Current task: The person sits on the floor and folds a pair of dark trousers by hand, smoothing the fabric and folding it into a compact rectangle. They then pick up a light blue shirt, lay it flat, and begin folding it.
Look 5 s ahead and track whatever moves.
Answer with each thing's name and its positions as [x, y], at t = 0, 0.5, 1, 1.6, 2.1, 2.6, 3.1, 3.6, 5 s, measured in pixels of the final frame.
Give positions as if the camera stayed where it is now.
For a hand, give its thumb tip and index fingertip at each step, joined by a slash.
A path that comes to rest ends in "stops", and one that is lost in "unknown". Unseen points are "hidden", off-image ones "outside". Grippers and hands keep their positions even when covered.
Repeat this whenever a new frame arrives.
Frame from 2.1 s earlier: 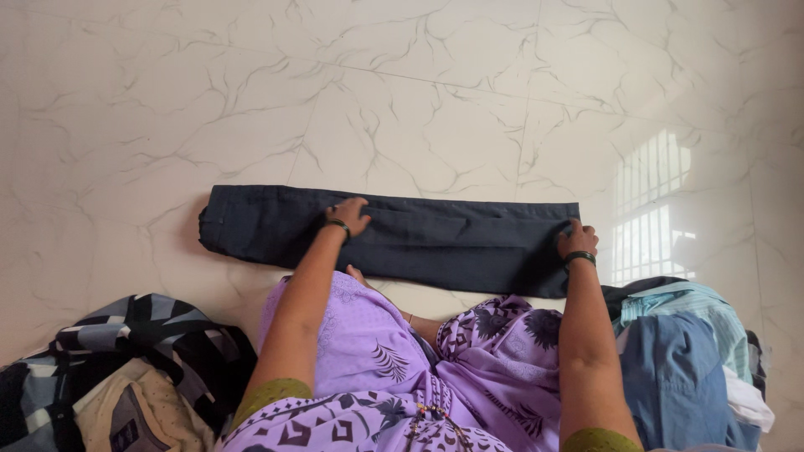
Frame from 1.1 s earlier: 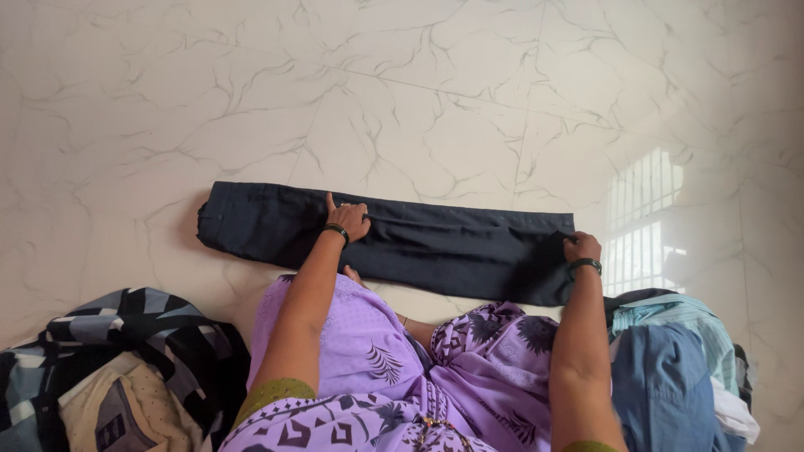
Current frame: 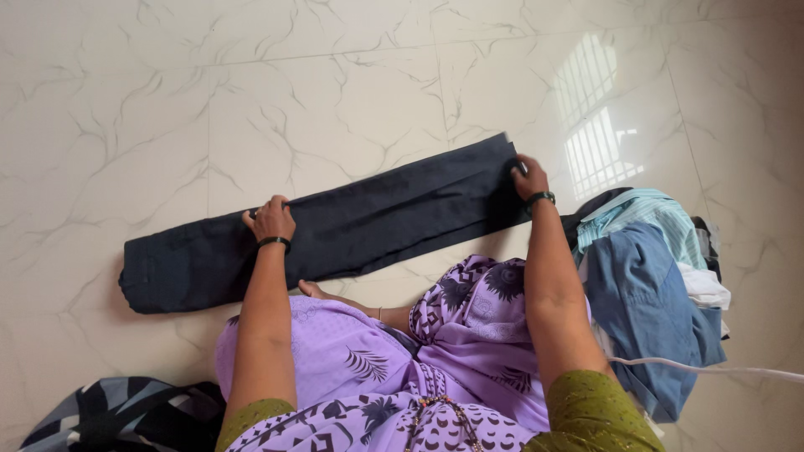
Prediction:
dark trousers: [333, 231] [332, 232] [330, 234] [348, 225] [360, 225] [364, 221] [378, 207] stops
left hand: [286, 209]/[284, 202] [280, 197]/[278, 196] [283, 203]/[284, 199] [375, 220]/[356, 193] [406, 233]/[401, 208] [394, 231]/[382, 195] [207, 193]/[178, 189] [175, 205]/[163, 207] [168, 225]/[126, 236]
right hand: [514, 164]/[517, 148] [524, 178]/[512, 155] [532, 184]/[521, 161] [518, 179]/[551, 172] [538, 168]/[561, 161] [379, 221]/[375, 196] [422, 192]/[434, 166] stops

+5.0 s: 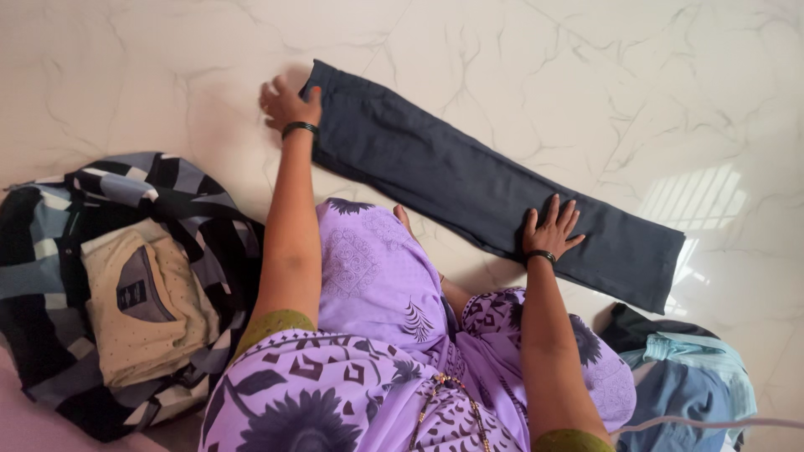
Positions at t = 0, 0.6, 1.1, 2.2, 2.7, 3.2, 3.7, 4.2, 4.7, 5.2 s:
dark trousers: [484, 198] [475, 194] [473, 194] [474, 201] [474, 200] [472, 197] [469, 200] stops
left hand: [314, 92]/[278, 76] [447, 255]/[465, 240] [442, 236]/[462, 220] [455, 225]/[461, 218] [458, 227]/[460, 220] [444, 189]/[439, 179] [444, 192]/[441, 169] [445, 188]/[446, 162] [458, 189]/[455, 155] [457, 189]/[454, 156]
right hand: [532, 211]/[557, 196] [526, 204]/[538, 195] [465, 233]/[462, 231] [413, 232]/[415, 214] [398, 226]/[397, 198] [402, 221]/[401, 212] [393, 222]/[397, 200] [383, 226]/[382, 201] [391, 248]/[381, 225] [434, 215]/[433, 210]

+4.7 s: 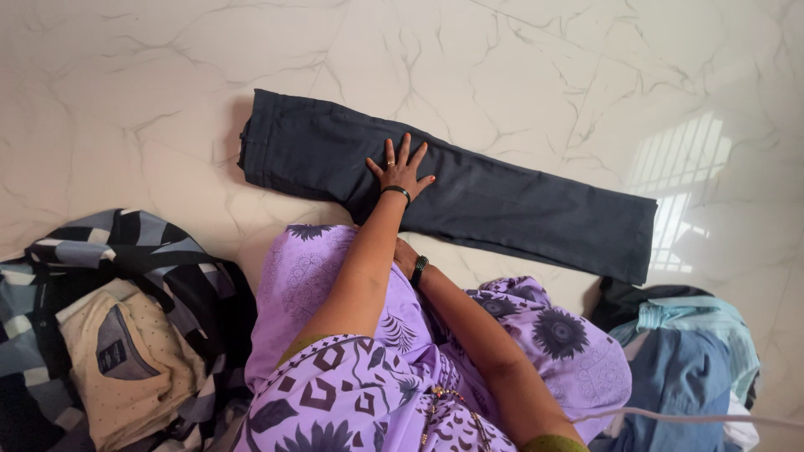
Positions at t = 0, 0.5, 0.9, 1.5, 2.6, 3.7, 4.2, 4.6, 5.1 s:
dark trousers: [440, 192] [442, 195] [440, 194] [443, 199] [437, 198] [439, 193] [451, 199] [451, 201] [456, 210]
left hand: [433, 180]/[424, 145] [432, 180]/[423, 146] [425, 178]/[420, 148] [426, 180]/[420, 150] [393, 170]/[381, 136] [455, 208]/[453, 172] [453, 202]/[450, 167] [453, 203]/[450, 168] [454, 210]/[451, 176]
right hand: [371, 255]/[358, 233] [411, 212]/[410, 207] [426, 188]/[441, 165] [562, 210]/[587, 195] [611, 219]/[644, 207] [511, 199]/[528, 177] [588, 211]/[603, 191] [601, 209]/[617, 190] [607, 215]/[625, 197]

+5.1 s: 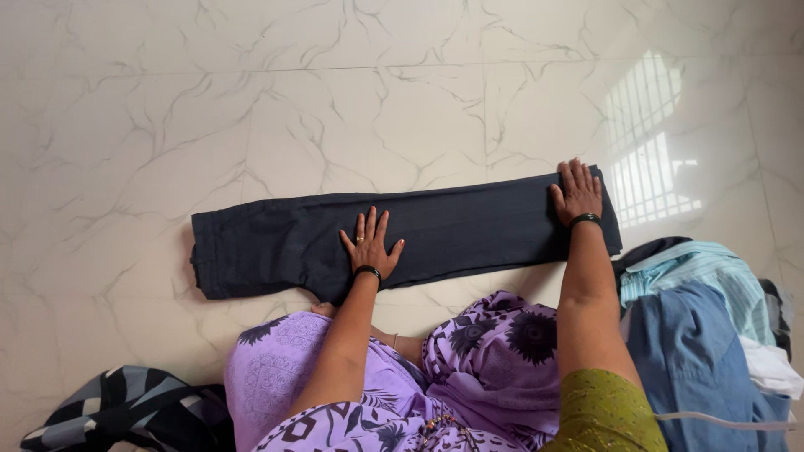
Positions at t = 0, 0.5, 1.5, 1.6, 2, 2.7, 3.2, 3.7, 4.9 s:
dark trousers: [404, 240] [405, 241] [405, 240] [406, 240] [404, 237] [401, 239] [413, 238] [414, 225] [421, 225]
left hand: [401, 242]/[384, 212] [401, 243]/[384, 213] [399, 244]/[382, 214] [400, 244]/[382, 214] [401, 241]/[383, 211] [403, 240]/[386, 211] [408, 251]/[403, 214] [317, 256]/[282, 213] [224, 241]/[222, 249]
right hand: [552, 184]/[562, 159] [557, 178]/[572, 154] [563, 171]/[584, 152] [574, 163]/[596, 146] [508, 162]/[525, 140] [418, 220]/[433, 197] [410, 228]/[419, 202] [412, 219]/[422, 191] [415, 218]/[426, 192]

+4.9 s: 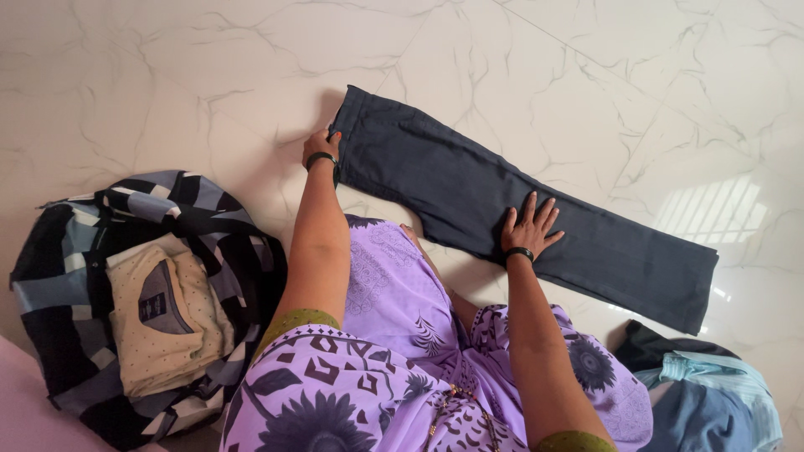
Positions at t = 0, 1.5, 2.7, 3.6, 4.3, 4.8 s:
left hand: [339, 135]/[331, 141] [533, 210]/[519, 111] [523, 188]/[545, 183] [453, 184]/[453, 184] [430, 208]/[427, 178] [382, 188]/[377, 153]

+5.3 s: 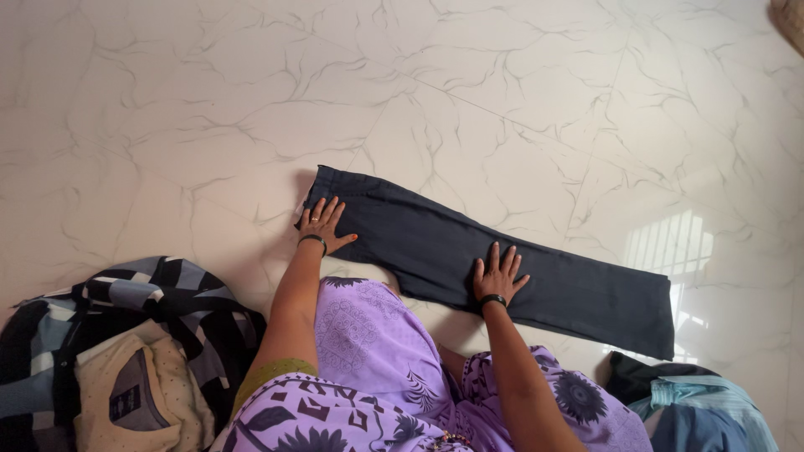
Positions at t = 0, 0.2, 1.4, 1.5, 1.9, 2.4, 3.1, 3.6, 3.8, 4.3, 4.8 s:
dark trousers: [480, 270] [476, 271] [471, 276] [472, 275] [467, 275] [459, 269] [450, 275] [462, 263] [458, 265] [460, 270] [479, 268]
left hand: [356, 238]/[341, 203] [351, 236]/[336, 201] [333, 238]/[319, 205] [333, 237]/[319, 204] [335, 237]/[321, 205] [372, 252]/[373, 219] [368, 247]/[355, 205] [365, 241]/[344, 199] [364, 241]/[344, 199] [358, 240]/[339, 202] [312, 223]/[280, 227]
right hand: [480, 260]/[497, 242] [475, 263]/[492, 246] [618, 283]/[655, 285] [626, 287]/[663, 288] [628, 288]/[666, 287] [471, 256]/[483, 231] [512, 276]/[531, 255] [602, 272]/[625, 256] [618, 278]/[640, 264] [619, 280]/[639, 269] [460, 280]/[471, 252]

